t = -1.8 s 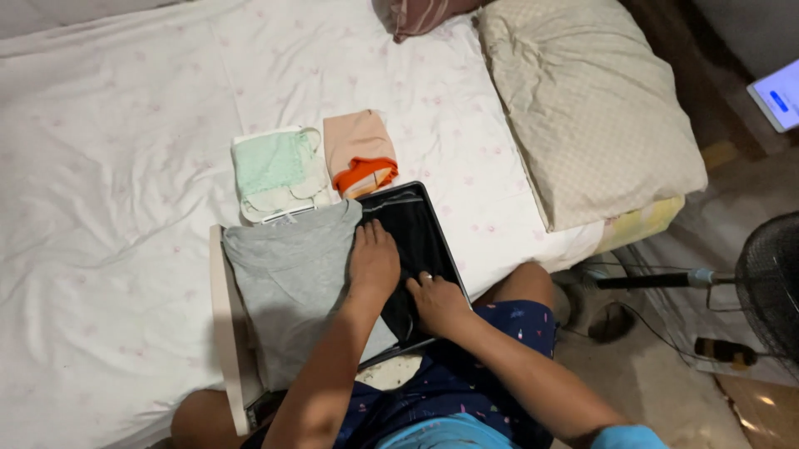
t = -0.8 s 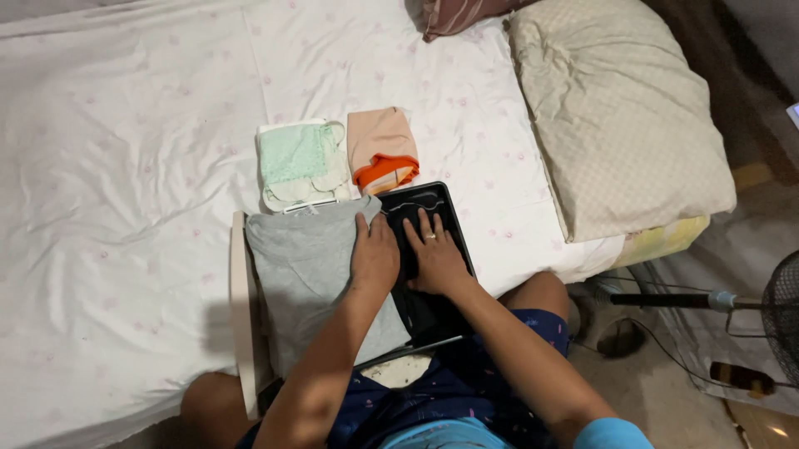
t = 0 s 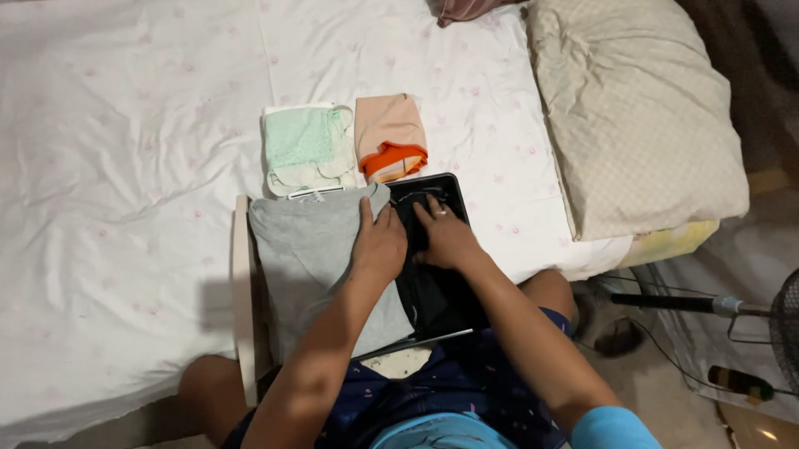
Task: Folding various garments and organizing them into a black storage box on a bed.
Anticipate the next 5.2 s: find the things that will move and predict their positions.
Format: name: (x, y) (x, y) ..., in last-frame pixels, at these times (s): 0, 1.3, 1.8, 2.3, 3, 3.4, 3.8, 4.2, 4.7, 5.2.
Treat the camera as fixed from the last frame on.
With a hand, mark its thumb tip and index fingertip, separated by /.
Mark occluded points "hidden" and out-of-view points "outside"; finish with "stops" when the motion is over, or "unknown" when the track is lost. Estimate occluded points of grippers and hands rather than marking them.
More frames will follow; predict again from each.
peach garment with orange trim: (391, 137) (387, 138) (474, 112) (445, 258) (423, 250) (419, 250) (421, 249) (422, 249) (425, 248) (430, 248)
left hand: (397, 241)/(399, 222) (328, 228)/(329, 230) (333, 225)/(330, 231) (399, 239)/(432, 247) (415, 253)/(411, 253) (405, 243)/(395, 253) (404, 214)/(385, 213) (413, 249)/(392, 236) (413, 269)/(404, 268) (425, 289)/(415, 283)
right hand: (416, 260)/(417, 204) (402, 146)/(404, 153) (514, 115)/(509, 131) (475, 256)/(463, 237) (447, 256)/(458, 214) (415, 270)/(427, 231) (418, 270)/(438, 228) (423, 276)/(439, 231) (394, 230)/(382, 212) (396, 227)/(392, 218)

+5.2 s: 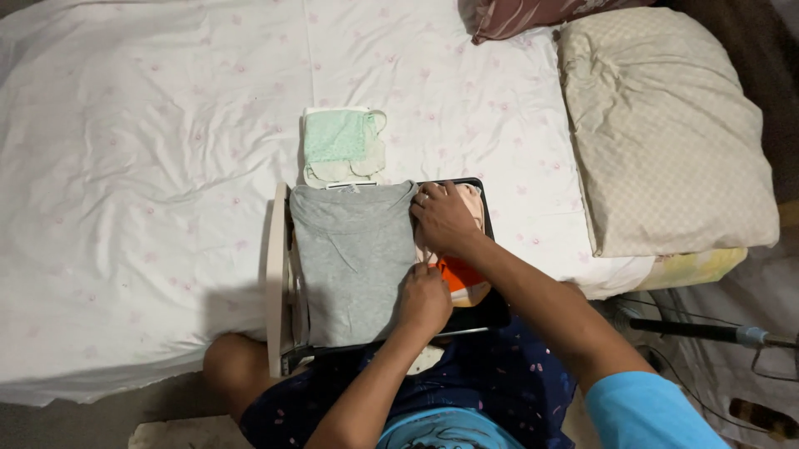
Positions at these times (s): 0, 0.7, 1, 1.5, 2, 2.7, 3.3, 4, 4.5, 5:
peach garment with orange trim: (452, 244) (450, 216) stops
left hand: (444, 283)/(435, 277) (435, 216)/(435, 197) (434, 218)/(426, 199) (429, 214)/(423, 195) (427, 217)/(426, 203) (443, 290)/(422, 243) (434, 275)/(420, 230) (321, 138)/(297, 132) (320, 143)/(304, 153) (325, 124)/(313, 133)
right hand: (421, 221)/(417, 213) (418, 267)/(443, 213) (419, 262)/(447, 208) (423, 246)/(448, 197) (426, 241)/(445, 196) (421, 235)/(430, 197) (425, 230)/(435, 192) (419, 231)/(424, 199) stops

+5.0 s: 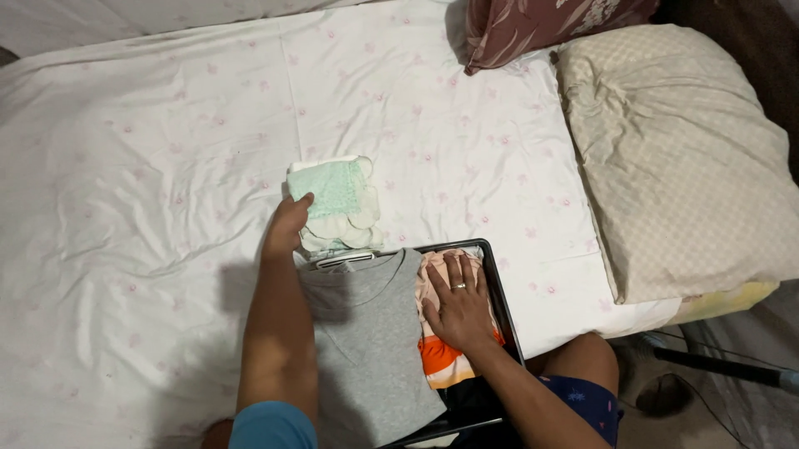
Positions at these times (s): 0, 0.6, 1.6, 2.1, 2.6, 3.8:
mint green garment with white ruffles: (333, 202) (325, 187) (467, 335) (458, 363) (456, 361) (452, 358)
left hand: (311, 192)/(300, 198) (302, 159)/(291, 152) (432, 346)/(422, 321) (438, 378)/(430, 362) (441, 383)/(415, 358) (437, 409)/(423, 383)
right hand: (424, 300)/(428, 265) (423, 298)/(426, 262) (499, 313)/(496, 288) (485, 350)/(495, 297) (493, 365)/(493, 318) (461, 346)/(470, 302)

